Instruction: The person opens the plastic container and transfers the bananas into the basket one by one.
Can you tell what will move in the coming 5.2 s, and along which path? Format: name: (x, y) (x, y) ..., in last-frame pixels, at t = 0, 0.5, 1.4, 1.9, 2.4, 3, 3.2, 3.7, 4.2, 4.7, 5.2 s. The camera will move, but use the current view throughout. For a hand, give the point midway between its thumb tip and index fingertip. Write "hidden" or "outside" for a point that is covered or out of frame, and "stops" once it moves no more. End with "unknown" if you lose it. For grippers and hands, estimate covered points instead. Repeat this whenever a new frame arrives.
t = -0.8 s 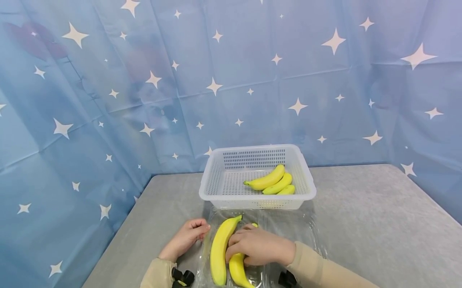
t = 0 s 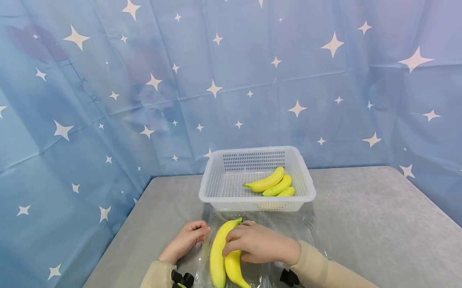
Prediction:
yellow banana: (233, 254) (234, 250) (236, 243) (237, 240) (239, 236) (240, 231) (240, 230) (241, 224) (243, 214) (242, 207) (241, 202)
right hand: (238, 256) (239, 253) (240, 247) (241, 243) (244, 237) (246, 232) (247, 231) (246, 226) (249, 214) (248, 208) (247, 203)

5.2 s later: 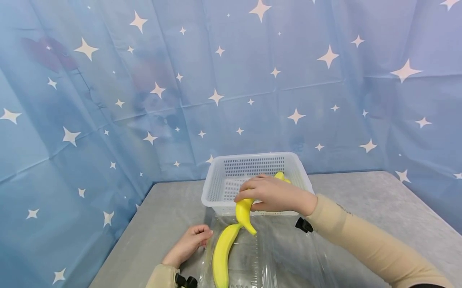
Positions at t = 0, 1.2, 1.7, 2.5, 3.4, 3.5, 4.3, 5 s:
yellow banana: (244, 205) (241, 188) (238, 183) (236, 175) stops
right hand: (249, 206) (248, 190) (245, 185) (242, 177) (243, 171) stops

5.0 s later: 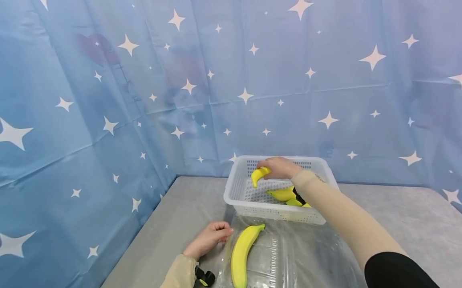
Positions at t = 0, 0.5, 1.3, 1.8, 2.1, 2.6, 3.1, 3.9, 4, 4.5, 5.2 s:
yellow banana: (258, 174) (261, 179) (263, 185) (264, 187) (267, 188) (272, 187) (274, 186) stops
right hand: (265, 175) (268, 181) (270, 187) (270, 189) (273, 187) (282, 186) (288, 182) (284, 178) (280, 186) (253, 243) (256, 255)

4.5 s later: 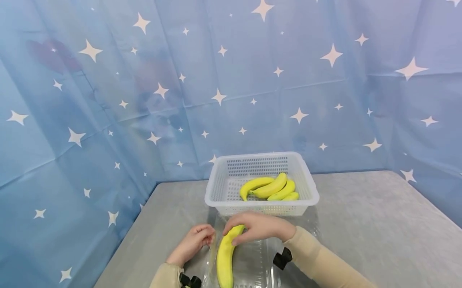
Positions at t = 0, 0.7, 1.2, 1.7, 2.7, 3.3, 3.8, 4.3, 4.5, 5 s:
right hand: (233, 240) (238, 252) (238, 250) unknown

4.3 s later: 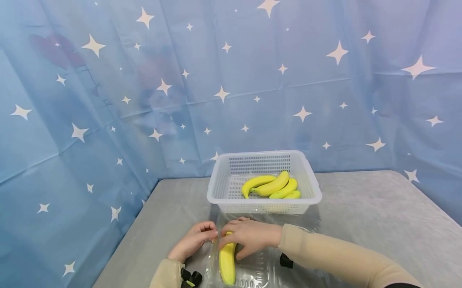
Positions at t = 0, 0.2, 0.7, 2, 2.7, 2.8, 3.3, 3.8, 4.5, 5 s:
yellow banana: (227, 250) (228, 250) (230, 249) (234, 247) (231, 242) (231, 241) (231, 239) (232, 237) (229, 229) (228, 221)
right hand: (233, 255) (234, 255) (235, 254) (238, 252) (236, 246) (236, 245) (236, 243) (237, 240) (235, 231) (232, 225)

